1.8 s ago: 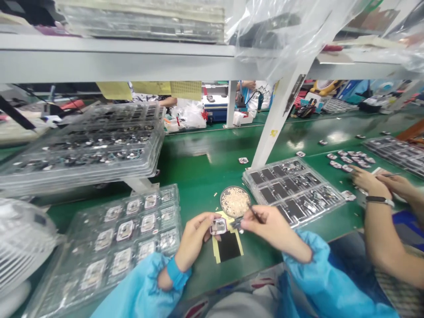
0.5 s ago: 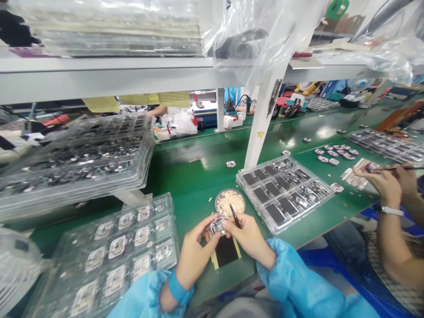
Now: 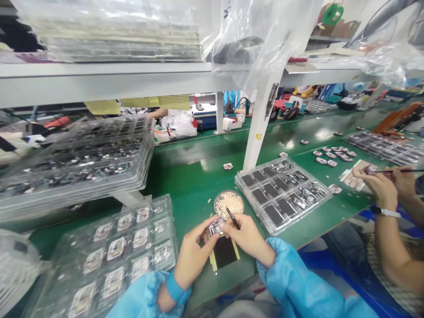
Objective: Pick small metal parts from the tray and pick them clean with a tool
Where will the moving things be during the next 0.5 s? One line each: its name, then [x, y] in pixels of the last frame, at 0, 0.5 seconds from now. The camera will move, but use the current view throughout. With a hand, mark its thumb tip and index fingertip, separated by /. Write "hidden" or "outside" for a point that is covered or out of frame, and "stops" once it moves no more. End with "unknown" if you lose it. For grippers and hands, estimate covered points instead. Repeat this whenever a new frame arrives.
right hand: [220, 224]/[228, 231] [216, 227]/[221, 222]

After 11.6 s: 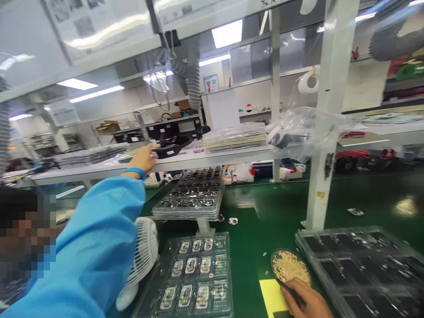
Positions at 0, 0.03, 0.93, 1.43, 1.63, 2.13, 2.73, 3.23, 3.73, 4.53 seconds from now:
black tweezers: [290, 292] [291, 291] [309, 302] [310, 291] [311, 293] [307, 293] [308, 293] [315, 293] [312, 297] [316, 298]
small purple and silver watch module: [233, 221] [233, 221] [234, 220] [261, 248] [276, 279] [276, 285] [276, 285] stops
left hand: [153, 155]/[152, 144] [153, 154]/[150, 143] [237, 220]/[229, 216] [264, 262]/[257, 242] [288, 311]/[282, 278] [283, 295]/[283, 289] [281, 295]/[283, 288] [281, 296]/[284, 289] stops
right hand: [282, 287]/[281, 294] [282, 287]/[281, 294] [298, 294]/[301, 306] [302, 291]/[302, 294] [302, 292]/[301, 295] [301, 292]/[299, 296] [301, 293]/[299, 294] [308, 293]/[305, 294] [303, 297]/[298, 294] [304, 299]/[301, 296]

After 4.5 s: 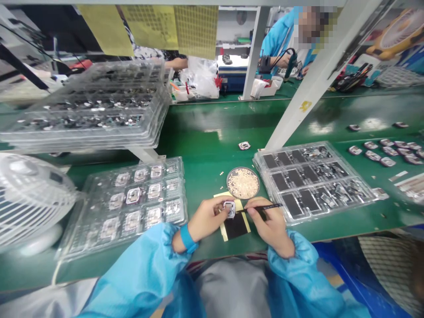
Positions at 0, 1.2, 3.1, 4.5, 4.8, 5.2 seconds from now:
black tweezers: [261, 208] [257, 206] [236, 178] [245, 178] stops
small purple and silver watch module: [229, 209] [230, 212] [221, 187] [223, 182] stops
left hand: [231, 209]/[235, 200] [235, 213]/[239, 202] [217, 179]/[216, 175] [225, 189]/[223, 171] stops
right hand: [251, 209]/[248, 209] [246, 207]/[243, 206] [225, 188]/[229, 176] [229, 181]/[232, 189] stops

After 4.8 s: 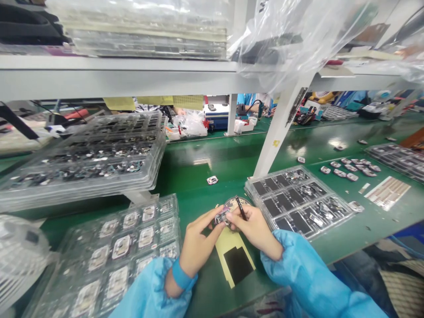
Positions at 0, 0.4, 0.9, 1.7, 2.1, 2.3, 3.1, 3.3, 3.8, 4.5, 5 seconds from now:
black tweezers: [241, 209] [241, 209] [238, 208] [240, 226] [240, 228] [240, 226] [239, 212] [238, 213] [237, 213] [237, 223] [234, 221]
left hand: [223, 222]/[223, 206] [223, 223]/[221, 206] [226, 224]/[224, 207] [225, 227]/[223, 210] [224, 224]/[222, 208] [224, 224]/[221, 209] [223, 223]/[227, 212] [229, 227]/[231, 215] stops
right hand: [226, 214]/[231, 223] [227, 214]/[232, 223] [227, 217]/[231, 211] [233, 226]/[225, 221] [238, 222]/[225, 221] [235, 223]/[225, 221] [227, 222]/[228, 215] [225, 223]/[227, 219] [222, 222]/[228, 223] [228, 223]/[227, 221] [230, 223]/[227, 223]

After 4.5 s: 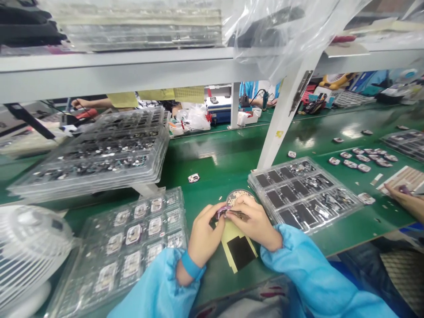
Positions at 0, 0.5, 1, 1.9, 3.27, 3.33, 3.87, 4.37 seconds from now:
black tweezers: [238, 214] [236, 212] [237, 211] [238, 212] [253, 211] [254, 210] [257, 221] [253, 221]
small purple and silver watch module: [223, 213] [223, 214] [225, 214] [224, 217] [214, 197] [209, 185] [189, 167] [189, 167]
small purple and silver watch module: [193, 178] [193, 178] [193, 178] [193, 178] [193, 178] [193, 178] [207, 204] [220, 229]
left hand: [223, 215]/[228, 204] [223, 216]/[229, 207] [228, 217]/[231, 211] [227, 217]/[229, 211] [213, 196]/[215, 193] [210, 185]/[211, 183] [194, 173]/[190, 167] [223, 227]/[228, 213]
right hand: [230, 214]/[228, 212] [232, 214]/[229, 213] [235, 214]/[231, 215] [233, 215]/[231, 214] [247, 212]/[243, 220] [248, 213]/[244, 224] [250, 225]/[248, 224] [246, 225]/[246, 227]

